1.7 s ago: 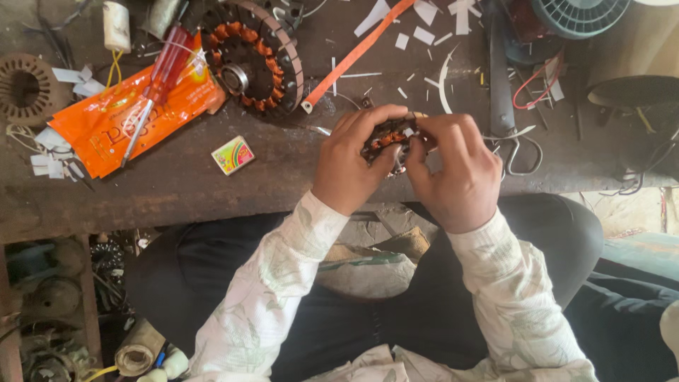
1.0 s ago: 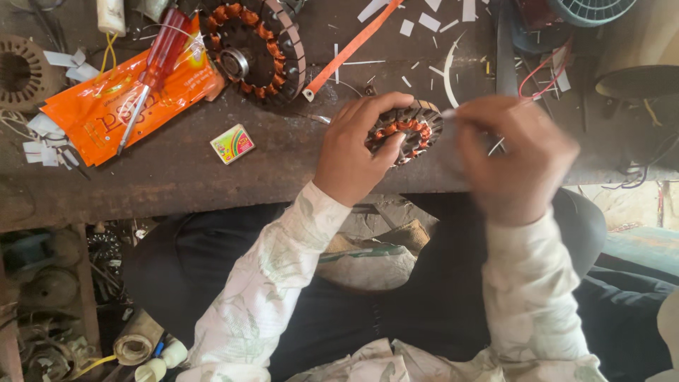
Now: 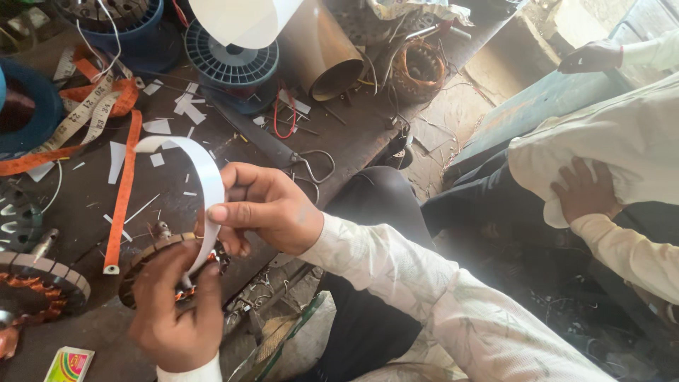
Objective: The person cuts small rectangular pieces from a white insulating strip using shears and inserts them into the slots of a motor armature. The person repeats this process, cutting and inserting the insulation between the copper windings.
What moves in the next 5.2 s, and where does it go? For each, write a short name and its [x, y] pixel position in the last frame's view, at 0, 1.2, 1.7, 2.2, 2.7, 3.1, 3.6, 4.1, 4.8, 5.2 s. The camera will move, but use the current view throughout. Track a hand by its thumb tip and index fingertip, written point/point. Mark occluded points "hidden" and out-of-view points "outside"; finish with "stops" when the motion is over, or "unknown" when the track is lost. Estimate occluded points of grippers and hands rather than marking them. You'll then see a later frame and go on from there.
large dark metal shears: [271, 146] [292, 158] [270, 241] [272, 236] [272, 235] [273, 236] stops
long curled white insulating strip: [210, 180] [136, 151] [232, 153] [224, 158] [92, 178] stops
left hand: [212, 260]/[189, 247] [112, 215]/[103, 204] [203, 204]/[190, 188] [209, 207]/[202, 193] [207, 211]/[198, 198] [202, 211]/[181, 189] [207, 212]/[195, 198] [204, 215]/[194, 201] [198, 218]/[191, 203] [195, 217]/[184, 205]
right hand: [217, 205]/[215, 203] [313, 203]/[296, 175] [303, 308]/[269, 252] [296, 295]/[270, 246] [295, 291]/[272, 247] [301, 299]/[271, 250] [301, 295]/[272, 248] stops

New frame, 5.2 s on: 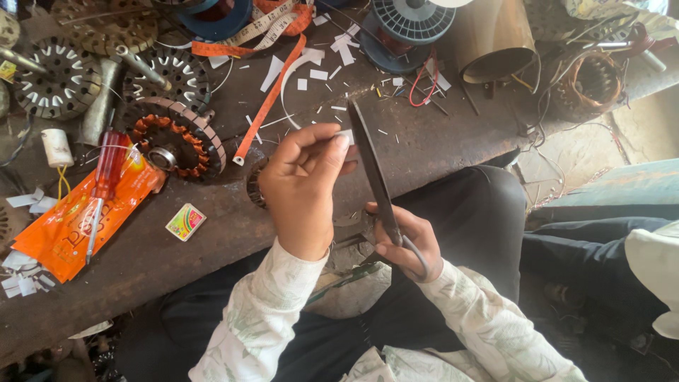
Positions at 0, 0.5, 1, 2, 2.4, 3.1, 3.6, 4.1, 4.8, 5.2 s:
large dark metal shears: [381, 193] [380, 194] [378, 197] [380, 193] [378, 102] [359, 102] stops
small white insulation piece: [346, 137] [341, 136] [344, 134] [343, 136] [310, 128] [292, 150] [320, 163] [316, 170] [342, 166] [301, 177]
left hand: [340, 143]/[334, 129] [339, 146]/[327, 116] [339, 142]/[334, 131] [339, 144]/[332, 131] [309, 142]/[294, 112] [285, 155]/[283, 144] [313, 167]/[311, 156] [306, 171]/[304, 168] [323, 180]/[309, 159] [289, 185]/[286, 177]
right hand: [381, 250]/[370, 206] [381, 258]/[369, 207] [382, 258]/[368, 207] [379, 248]/[371, 201] [389, 129]/[397, 92] [297, 156]/[294, 133] [323, 158]/[327, 153] [325, 170]/[325, 159] [345, 172]/[343, 159] [330, 179]/[327, 165]

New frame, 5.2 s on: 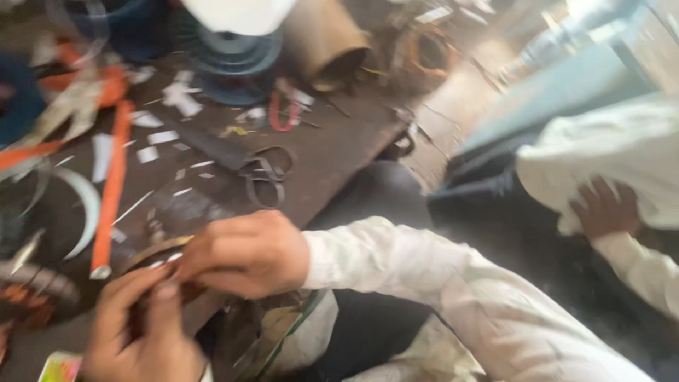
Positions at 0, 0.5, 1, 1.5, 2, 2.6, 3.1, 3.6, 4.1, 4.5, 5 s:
small copper-wound motor armature with shaft: [164, 276] [164, 276] [164, 276] [164, 276] [165, 288] [144, 276] [141, 270] [139, 274] [147, 277] [151, 276] [156, 272]
small white insulation piece: [180, 277] [151, 296] [148, 301] [196, 244] [178, 255] [198, 212] [203, 250] [204, 254] [209, 259] [213, 259] [204, 255]
left hand: [171, 290]/[164, 284] [138, 295]/[142, 287] [137, 305]/[150, 282] [118, 278]/[109, 257] [148, 278]/[121, 254] [200, 270]/[169, 235] [207, 264]/[166, 234] [197, 268]/[176, 240] [201, 271]/[185, 246] [203, 270]/[188, 246] [207, 264]/[187, 244]
right hand: [199, 279]/[184, 272] [196, 298]/[184, 285] [191, 294]/[181, 279] [201, 263]/[200, 257] [193, 263]/[178, 255] [211, 216]/[209, 206] [216, 246]/[207, 247] [217, 250]/[207, 252] [223, 253]/[212, 256] [227, 251]/[215, 255] [220, 249]/[210, 250]

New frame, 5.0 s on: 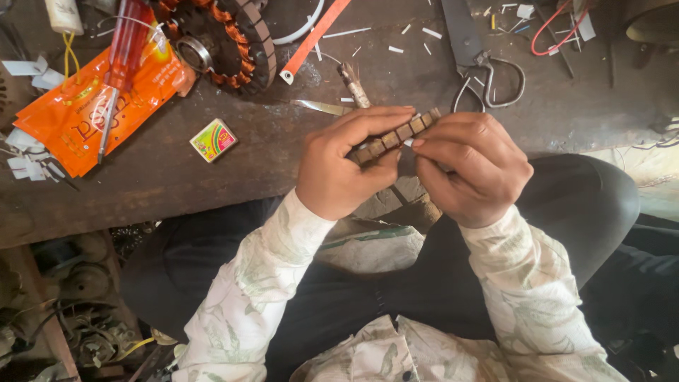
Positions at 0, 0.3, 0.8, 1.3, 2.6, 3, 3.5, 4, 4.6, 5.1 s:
small copper-wound motor armature with shaft: [395, 137] [397, 138] [401, 137] [392, 131] [372, 119] [376, 128] [378, 131] [379, 170] [387, 174] [376, 146]
left hand: [395, 150]/[403, 117] [400, 150]/[405, 117] [406, 149]/[409, 114] [388, 151]/[398, 111] [384, 131]/[370, 104] [382, 140]/[374, 114] [387, 140]/[376, 114] [386, 169]/[382, 136] [397, 183]/[385, 162] [378, 155]/[371, 131]
right hand: [423, 146]/[426, 145] [423, 144]/[425, 144] [422, 142]/[424, 142] [422, 145]/[412, 135] [392, 126]/[405, 107] [389, 130]/[410, 113] [398, 127]/[410, 115] [402, 190]/[417, 143] [399, 198]/[429, 157] [390, 155]/[406, 129]

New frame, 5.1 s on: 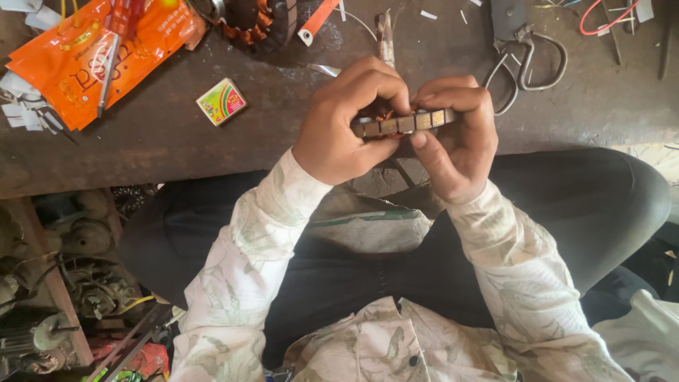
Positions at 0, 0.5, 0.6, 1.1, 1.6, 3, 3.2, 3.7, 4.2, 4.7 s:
small copper-wound motor armature with shaft: [405, 123] [408, 117] [406, 119] [405, 116] [404, 101] [434, 86] [438, 88] [444, 90] [444, 82] [445, 83]
left hand: [403, 134]/[400, 106] [402, 126]/[399, 100] [404, 124]/[401, 98] [402, 124]/[401, 98] [399, 116]/[393, 90] [408, 111]/[426, 65] [418, 109]/[432, 67] [421, 113]/[446, 71] [425, 107]/[445, 59] [422, 110]/[444, 64]
right hand: [416, 135]/[436, 108] [418, 126]/[436, 100] [419, 126]/[437, 100] [420, 123]/[436, 98] [420, 112]/[436, 80] [434, 105]/[460, 95] [436, 98]/[451, 93] [443, 98]/[449, 100] stops

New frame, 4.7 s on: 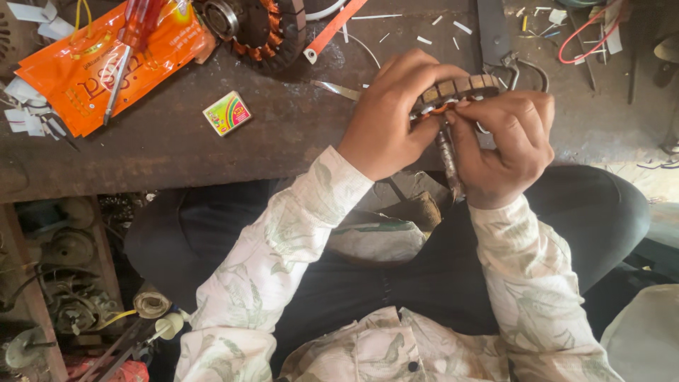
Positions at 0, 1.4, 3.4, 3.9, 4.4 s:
small copper-wound motor armature with shaft: [453, 95] [445, 104] [422, 87] stops
large dark metal shears: [495, 51] [495, 51] [545, 79] [579, 89] [537, 130]
left hand: [434, 119]/[458, 77] [430, 106]/[433, 94] unknown
right hand: [455, 112]/[465, 109] [454, 111]/[461, 104] [549, 123]/[582, 72] [581, 149]/[615, 92] [551, 220]/[525, 143]

